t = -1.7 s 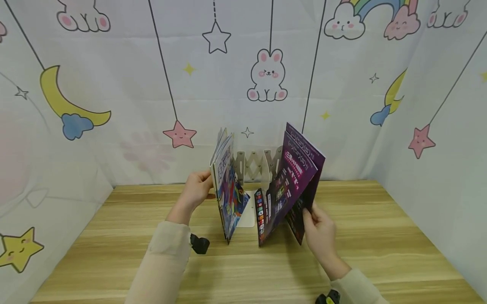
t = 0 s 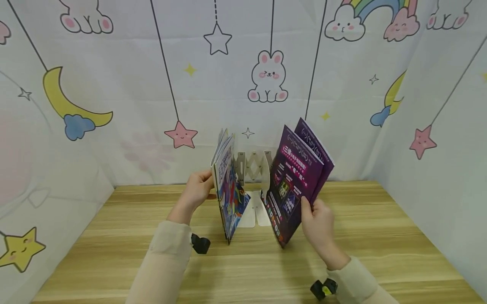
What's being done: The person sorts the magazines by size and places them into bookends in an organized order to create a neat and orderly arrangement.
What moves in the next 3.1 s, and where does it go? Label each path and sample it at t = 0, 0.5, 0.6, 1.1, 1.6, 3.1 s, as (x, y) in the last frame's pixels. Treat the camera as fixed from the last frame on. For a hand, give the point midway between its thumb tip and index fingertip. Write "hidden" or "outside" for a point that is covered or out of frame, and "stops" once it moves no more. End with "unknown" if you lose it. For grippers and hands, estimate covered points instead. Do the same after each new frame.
bunch of purple magazines: (298, 182) (293, 179) (292, 179) (281, 184) (279, 184) (272, 180)
right hand: (298, 199) (294, 200) (292, 203) (282, 203) (276, 202) (265, 197)

